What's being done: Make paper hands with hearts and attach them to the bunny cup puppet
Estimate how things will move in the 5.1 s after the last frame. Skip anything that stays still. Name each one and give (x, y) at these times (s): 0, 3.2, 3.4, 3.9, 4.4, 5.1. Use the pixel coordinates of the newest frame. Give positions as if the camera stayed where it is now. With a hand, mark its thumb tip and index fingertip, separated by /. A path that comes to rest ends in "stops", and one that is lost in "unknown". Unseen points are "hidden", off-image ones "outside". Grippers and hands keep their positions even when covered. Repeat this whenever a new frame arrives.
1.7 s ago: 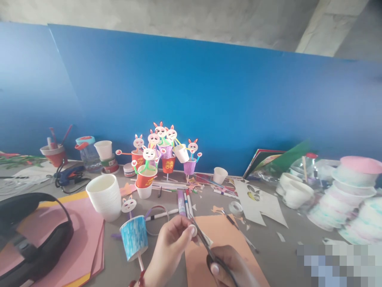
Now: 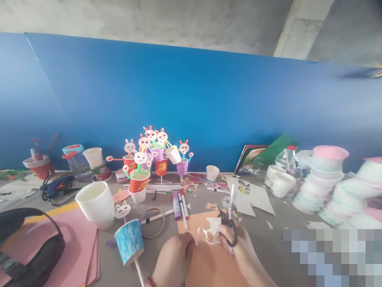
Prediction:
black-handled scissors: (229, 220) hidden (204, 245) stops
white paper cutout piece: (213, 230) (193, 229) (193, 228) (192, 228) (189, 227) (186, 227)
left hand: (188, 243)/(194, 254) (188, 223)/(187, 235) (188, 222)/(188, 235) (188, 222)/(187, 235) (187, 221)/(185, 233) (184, 218)/(181, 232)

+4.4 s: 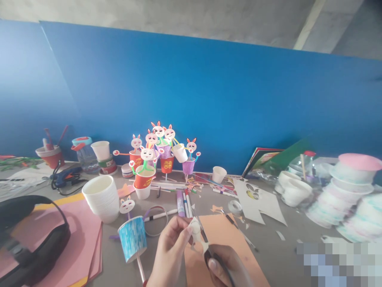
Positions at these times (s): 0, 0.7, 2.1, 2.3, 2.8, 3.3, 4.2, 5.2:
left hand: (193, 225)/(190, 237) (190, 222)/(186, 235) (189, 219)/(184, 227) (190, 219)/(187, 227) (196, 227)/(190, 234) (196, 229)/(189, 234) (195, 227)/(189, 232) (193, 225)/(185, 231)
right hand: (210, 259)/(215, 273) (212, 262)/(216, 273) (207, 263)/(218, 272) (206, 262)/(216, 271) (208, 268)/(214, 273) (208, 268)/(215, 273) (208, 265)/(218, 271) (204, 263)/(221, 273)

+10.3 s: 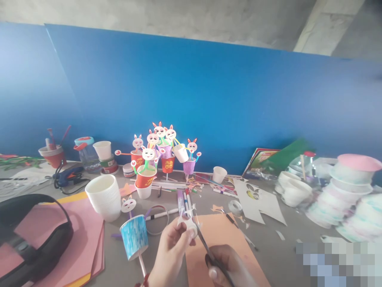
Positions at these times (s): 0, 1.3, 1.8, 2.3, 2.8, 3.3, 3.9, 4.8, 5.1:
right hand: (212, 270)/(218, 279) (206, 269)/(212, 274) (209, 268)/(215, 277) (212, 267)/(217, 274) (212, 266)/(220, 272) stops

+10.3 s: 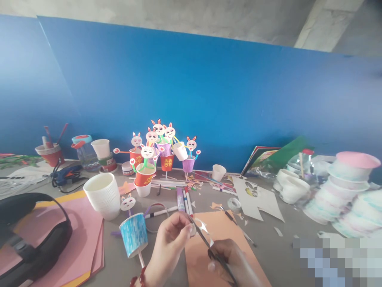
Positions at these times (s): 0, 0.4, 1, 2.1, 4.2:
black-handled scissors: (211, 249) (209, 250) (211, 249) (211, 247) (287, 261)
right hand: (206, 262)/(221, 266) (209, 265)/(217, 267) (208, 263)/(218, 267) (206, 257)/(217, 265) (282, 262)/(287, 271)

